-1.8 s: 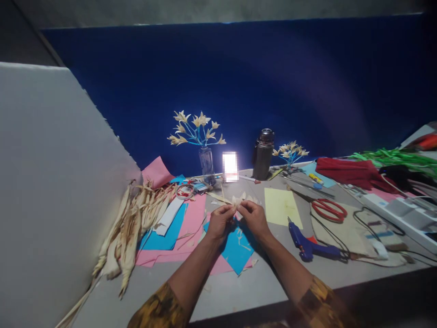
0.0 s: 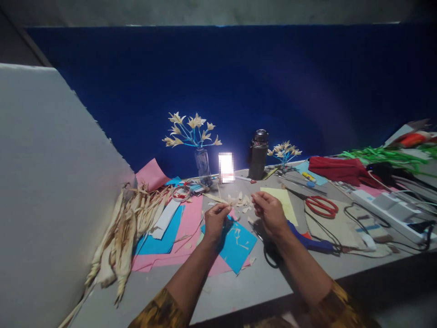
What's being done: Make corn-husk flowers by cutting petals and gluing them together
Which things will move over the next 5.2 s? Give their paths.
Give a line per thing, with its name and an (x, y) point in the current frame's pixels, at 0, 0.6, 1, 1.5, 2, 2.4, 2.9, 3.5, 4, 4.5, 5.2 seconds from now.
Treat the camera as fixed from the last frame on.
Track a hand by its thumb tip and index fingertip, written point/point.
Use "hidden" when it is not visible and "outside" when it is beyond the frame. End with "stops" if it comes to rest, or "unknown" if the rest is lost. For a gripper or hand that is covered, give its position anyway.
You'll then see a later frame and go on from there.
blue hot glue gun: (302, 241) (298, 237) (300, 238) (326, 244) (326, 244) (326, 244) (302, 235) (313, 230) (308, 230) stops
partly made corn-husk flower: (233, 203) (241, 207) (247, 210) (260, 232) (261, 231) (267, 237) (264, 233) (268, 236) (271, 234) (270, 235) (271, 231)
left hand: (231, 208)/(230, 209) (239, 214)/(237, 214) (244, 216)/(241, 217) (258, 236)/(255, 237) (259, 238)/(259, 239) (262, 239)/(259, 242) (258, 233)/(258, 238) (262, 233)/(265, 236) (266, 233)/(268, 235) stops
right hand: (252, 196)/(254, 203) (318, 243)/(298, 230) (315, 241)/(300, 228) (266, 227)/(265, 233) (262, 227)/(265, 234) (278, 236)/(279, 241) (317, 249)/(301, 233) (322, 246)/(307, 241) (305, 251)/(309, 246) (300, 252)/(309, 248) (296, 250)/(305, 244)

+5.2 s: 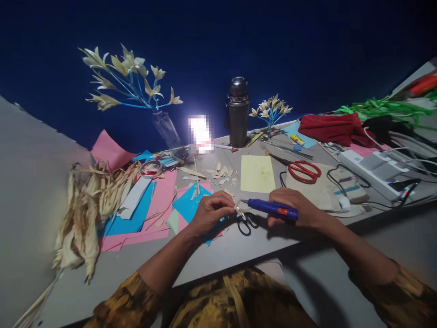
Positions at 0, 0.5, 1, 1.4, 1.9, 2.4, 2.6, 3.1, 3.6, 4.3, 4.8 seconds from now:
blue hot glue gun: (273, 210) (276, 201) (270, 212) stops
partly made corn-husk flower: (240, 207) (229, 198) (223, 197) (220, 197) (217, 196) (215, 189) (212, 187) (209, 185) (210, 186) (214, 185) (213, 184)
left hand: (236, 210)/(234, 212) (227, 204)/(223, 205) (221, 202)/(219, 202) (219, 204)/(216, 202) (215, 201)/(212, 201) (211, 194)/(209, 195) (210, 195)/(210, 192) (208, 196)/(207, 196) (209, 193)/(208, 197) (215, 196)/(214, 201) (212, 196)/(211, 201)
right hand: (264, 223)/(276, 214) (283, 211)/(278, 202) (227, 196)/(231, 202) (225, 193)/(232, 204) (217, 204)/(220, 207) (212, 197)/(211, 197) (211, 197)/(211, 198) (208, 197)/(210, 201) (213, 197)/(213, 199) (216, 191)/(219, 196) (215, 191)/(218, 196)

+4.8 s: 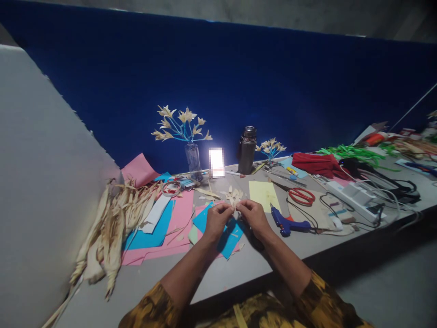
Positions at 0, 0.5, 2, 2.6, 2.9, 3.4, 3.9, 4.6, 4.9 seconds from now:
partly made corn-husk flower: (235, 200) (214, 192) (221, 195) (225, 196) (226, 197) stops
cut corn-husk petal: hidden hidden (233, 195) (233, 194) (233, 194) (233, 194) (234, 197) (236, 204) (240, 206)
left hand: (235, 209)/(234, 214) (218, 197)/(218, 201) (224, 201)/(221, 202) (227, 204)/(225, 206) (231, 204)/(228, 206) (232, 206)/(229, 206) (228, 206)/(228, 206) (231, 205)/(229, 207) (233, 205)/(229, 208)
right hand: (237, 205)/(238, 210) (247, 189)/(247, 192) (234, 198)/(236, 198) (232, 200)/(233, 199) (233, 199)/(233, 200) (232, 199)/(233, 201) (231, 203)/(234, 200) (237, 209)/(238, 211) (241, 210)/(242, 213)

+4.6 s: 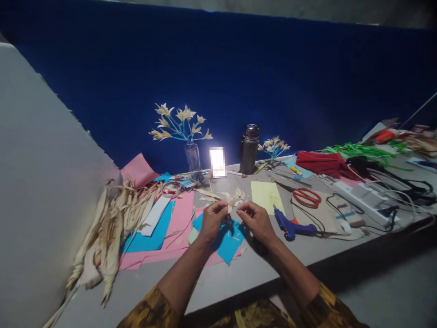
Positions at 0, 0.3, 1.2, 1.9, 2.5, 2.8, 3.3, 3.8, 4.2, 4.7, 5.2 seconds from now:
partly made corn-husk flower: (231, 200) (230, 200) (236, 201) (235, 201) (236, 201) (233, 201) (239, 204) (256, 202) (269, 201) stops
cut corn-husk petal: (238, 206) (242, 208) (239, 213) (238, 214) (238, 216) (241, 219) hidden hidden hidden hidden hidden
right hand: (239, 212)/(240, 214) (243, 213)/(243, 215) (242, 208)/(240, 211) (241, 209)/(241, 211) (238, 208)/(240, 211) (242, 212)/(243, 217) (300, 232)/(287, 219) (299, 233)/(287, 219) (300, 234)/(287, 220) (301, 234)/(291, 224) (295, 233)/(285, 228)

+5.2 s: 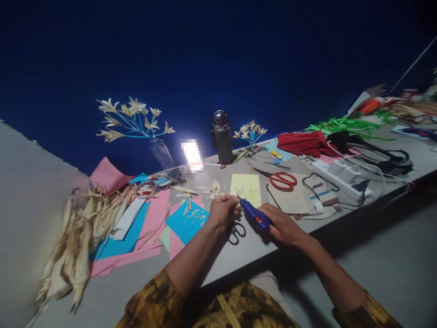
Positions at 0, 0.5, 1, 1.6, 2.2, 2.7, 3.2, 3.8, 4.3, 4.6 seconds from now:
partly made corn-husk flower: (239, 196) (238, 195) (210, 193) (189, 199) (194, 200) (192, 202) (195, 206) (199, 202) stops
cut corn-husk petal: hidden hidden hidden (214, 216) (201, 211) (199, 217) (197, 222) (199, 210) stops
yellow paper sheet: (246, 189) (246, 189) (246, 189) (236, 193) (230, 195) stops
left hand: (240, 200)/(237, 200) (239, 201)/(236, 202) (203, 189)/(198, 190) (189, 205)/(186, 208) (192, 210)/(190, 208) (190, 213)/(190, 212) (191, 217)/(192, 218) (198, 213)/(197, 215) (198, 212)/(196, 215) (195, 209)/(194, 216)
right hand: (263, 222)/(254, 218) (262, 221)/(255, 218) (270, 218)/(260, 207) (216, 223)/(216, 218) (204, 209)/(208, 214) (202, 211)/(204, 218) (193, 225)/(193, 229) (199, 205)/(205, 209) stops

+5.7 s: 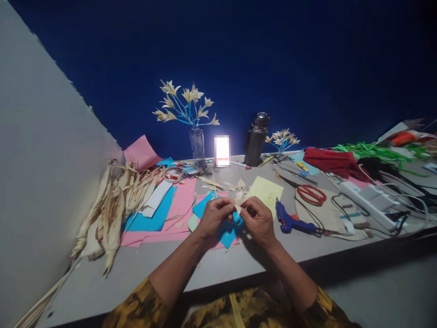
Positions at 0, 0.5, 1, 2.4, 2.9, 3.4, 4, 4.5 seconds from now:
partly made corn-husk flower: (238, 200) (239, 199) (239, 200) (235, 196) (230, 190) (221, 186) (224, 187) (230, 193)
left hand: (237, 206)/(234, 209) (237, 208)/(236, 211) (237, 206)/(235, 210) (233, 204)/(230, 206) (227, 200)/(225, 203) (220, 192)/(218, 196) (222, 194)/(220, 199) (226, 200)/(224, 202)
right hand: (242, 207)/(243, 216) (243, 207)/(242, 214) (244, 209)/(244, 212) (260, 214)/(262, 220) (275, 211)/(276, 215) (239, 194)/(240, 192) (236, 196)/(240, 194) (243, 188)/(246, 192)

